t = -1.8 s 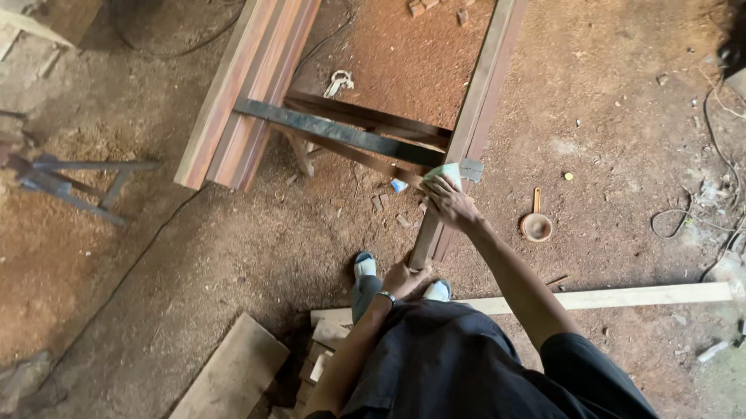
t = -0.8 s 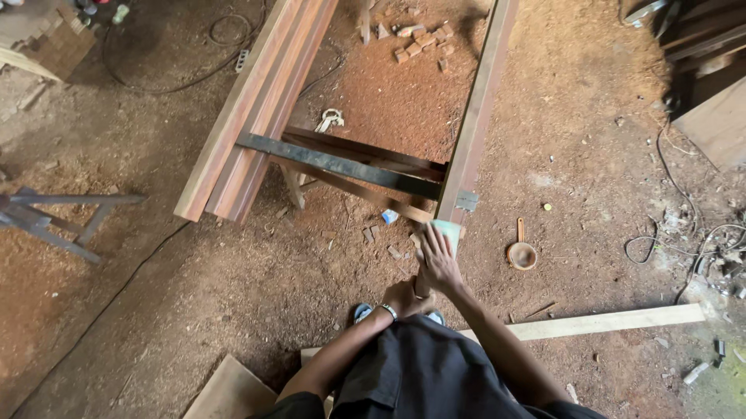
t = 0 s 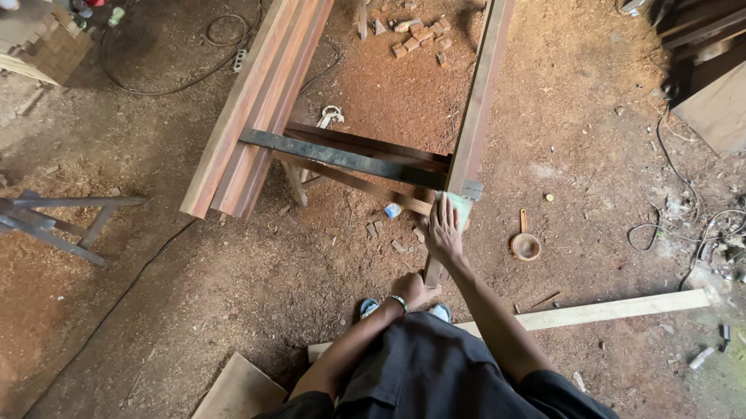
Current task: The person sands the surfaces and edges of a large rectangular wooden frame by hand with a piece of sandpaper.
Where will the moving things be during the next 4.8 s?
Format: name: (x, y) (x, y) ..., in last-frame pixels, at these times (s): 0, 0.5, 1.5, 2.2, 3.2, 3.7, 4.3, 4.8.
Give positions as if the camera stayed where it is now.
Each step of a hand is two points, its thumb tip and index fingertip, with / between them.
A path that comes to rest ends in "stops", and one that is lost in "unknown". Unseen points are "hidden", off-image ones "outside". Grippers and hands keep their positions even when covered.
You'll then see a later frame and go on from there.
pale green piece of sandpaper: (456, 208) (458, 222) (454, 254) (454, 237) (441, 243) (445, 211) (446, 229) (455, 232)
right hand: (422, 218)/(437, 197) (428, 235)/(440, 213) (425, 260)/(437, 242) (431, 249)/(433, 242) (416, 258)/(421, 239) (426, 224)/(422, 215) (418, 248)/(417, 225) (427, 248)/(432, 225)

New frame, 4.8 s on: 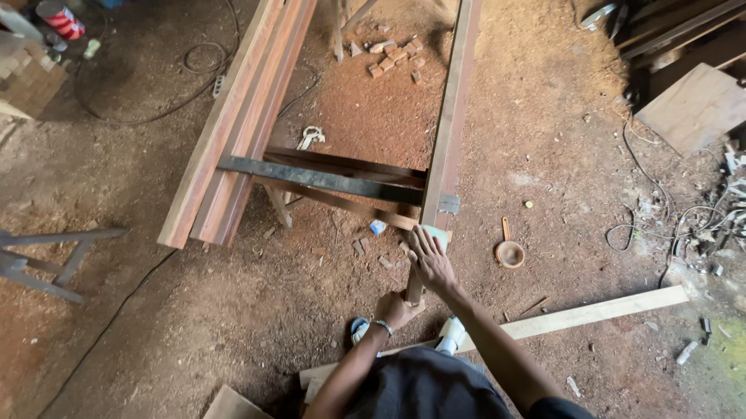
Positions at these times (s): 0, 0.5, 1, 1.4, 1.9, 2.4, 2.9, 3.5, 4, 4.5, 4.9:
pale green piece of sandpaper: (435, 240) (431, 244) (419, 266) (424, 270) (424, 275) (429, 259) (421, 255) (419, 274) (420, 266) (437, 254) (424, 278)
left hand: (424, 300)/(410, 304) (422, 303)/(407, 308) (420, 306)/(407, 300) (424, 304)/(417, 295) (424, 309)/(409, 308) (419, 313)/(409, 309) (313, 343)/(306, 350) (326, 310)/(324, 316) (323, 318)/(320, 327) (319, 323)/(317, 333) (328, 311)/(326, 319)
right hand: (409, 257)/(412, 235) (402, 257)/(412, 234) (392, 284)/(403, 260) (398, 286)/(413, 262) (406, 294)/(405, 276) (399, 274)/(417, 251) (396, 271)/(407, 250) (399, 297)/(400, 283) (392, 282)/(398, 264) (415, 266)/(423, 248) (411, 294)/(417, 274)

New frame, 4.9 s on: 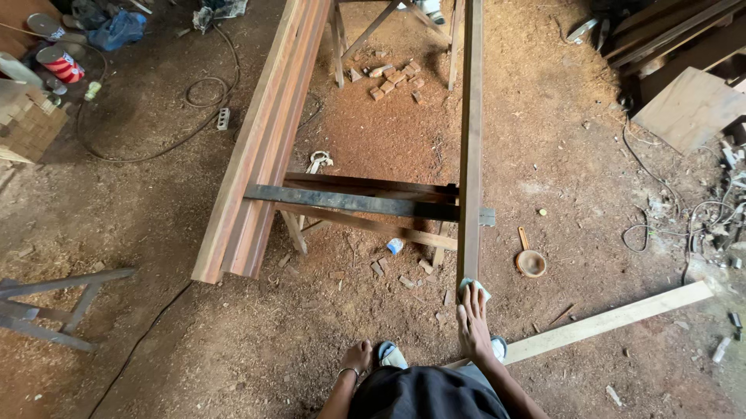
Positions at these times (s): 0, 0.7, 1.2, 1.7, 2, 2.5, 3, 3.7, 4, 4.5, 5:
pale green piece of sandpaper: (474, 291) (475, 273) (459, 264) (455, 254) (455, 244) (457, 228) (462, 222) (451, 199) (453, 199) (451, 202) (451, 205)
left hand: (371, 336)/(368, 345) (425, 294)/(428, 295) (459, 306)/(447, 282) (450, 296)/(433, 289) (452, 297)/(432, 286) (465, 289)/(439, 274) (470, 292)/(444, 279) (468, 257)/(443, 260) (468, 255)/(447, 257) (474, 249)/(451, 251) (474, 249)/(443, 246)
right hand: (463, 309)/(466, 288) (453, 292)/(455, 278) (447, 291)/(441, 268) (450, 282)/(437, 263) (445, 272)/(437, 249) (442, 249)/(436, 229) (461, 246)/(450, 236) (447, 215)/(438, 211) (442, 219)/(440, 211) (438, 222)/(436, 214) (440, 224)/(431, 208)

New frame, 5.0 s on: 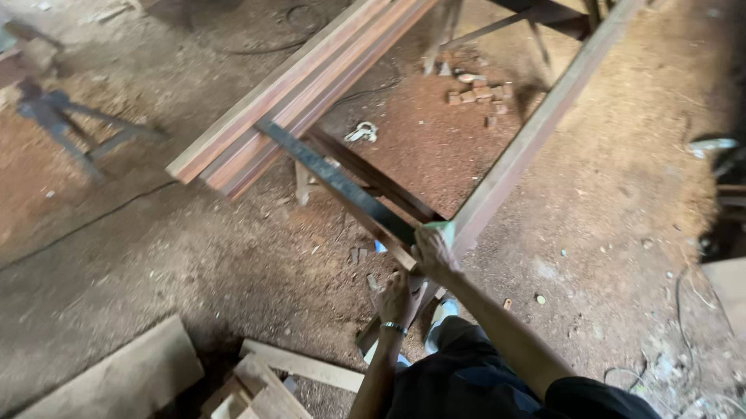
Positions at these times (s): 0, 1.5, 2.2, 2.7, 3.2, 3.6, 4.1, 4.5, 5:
pale green piece of sandpaper: (437, 235) (459, 208) (450, 217) (441, 228) (434, 225) stops
right hand: (413, 245)/(419, 226) (449, 225)/(438, 217) (433, 230)/(440, 236) (427, 243)/(428, 243) (426, 243)/(418, 236) (432, 243)/(425, 242) (425, 244)/(422, 244) (437, 246)/(424, 239) (433, 248)/(420, 240)

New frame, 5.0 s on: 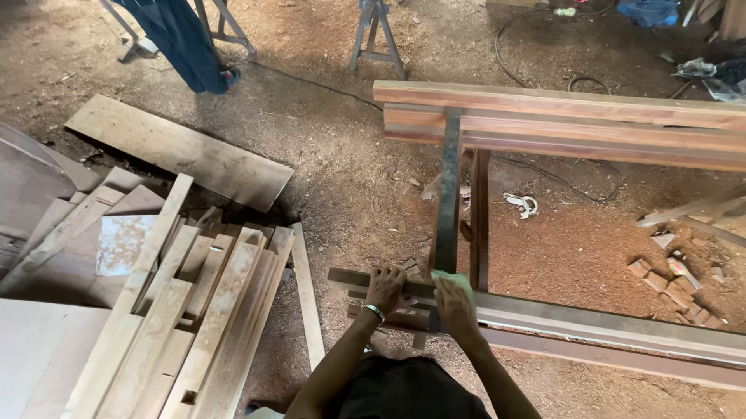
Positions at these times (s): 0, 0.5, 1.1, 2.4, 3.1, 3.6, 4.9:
pale green piece of sandpaper: (452, 284) (446, 282) (434, 275) (472, 283) (533, 296) (523, 296) (539, 292)
left hand: (415, 305)/(402, 279) (415, 305)/(403, 278) (401, 300)/(386, 276) (398, 298)/(385, 275) (400, 306)/(383, 280) (460, 317)/(458, 283) (460, 308)/(457, 278)
right hand: (435, 290)/(437, 278) (428, 291)/(433, 277) (408, 293)/(420, 270) (464, 307)/(455, 283) (509, 305)/(516, 284) (514, 320)/(506, 295) (517, 306)/(523, 285)

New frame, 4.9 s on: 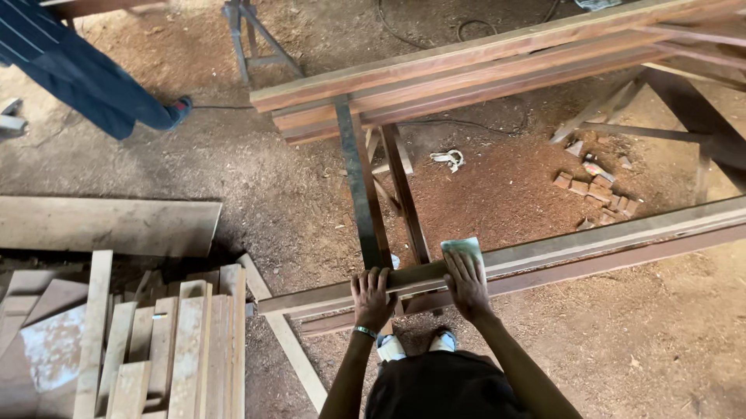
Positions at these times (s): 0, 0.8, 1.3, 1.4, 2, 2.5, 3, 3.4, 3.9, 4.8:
pale green piece of sandpaper: (462, 253) (476, 257) (543, 239) (528, 245) (495, 250) (512, 243) (489, 245) (455, 244) (516, 228) (490, 234)
left hand: (397, 294)/(385, 267) (435, 298)/(410, 264) (478, 283)/(457, 262) (481, 283)/(458, 264) (483, 283)/(462, 261) (385, 277)/(360, 259) (359, 281)/(355, 279) (356, 271)/(354, 271) (356, 267)/(353, 269) (368, 271)/(350, 270)
right hand: (447, 273)/(447, 251) (468, 286)/(466, 262) (521, 257)/(526, 233) (508, 271)/(512, 245) (483, 280)/(485, 254) (493, 253)/(493, 236) (479, 262)/(470, 240) (436, 260)/(440, 237) (490, 240)/(499, 217) (468, 255)/(471, 231)

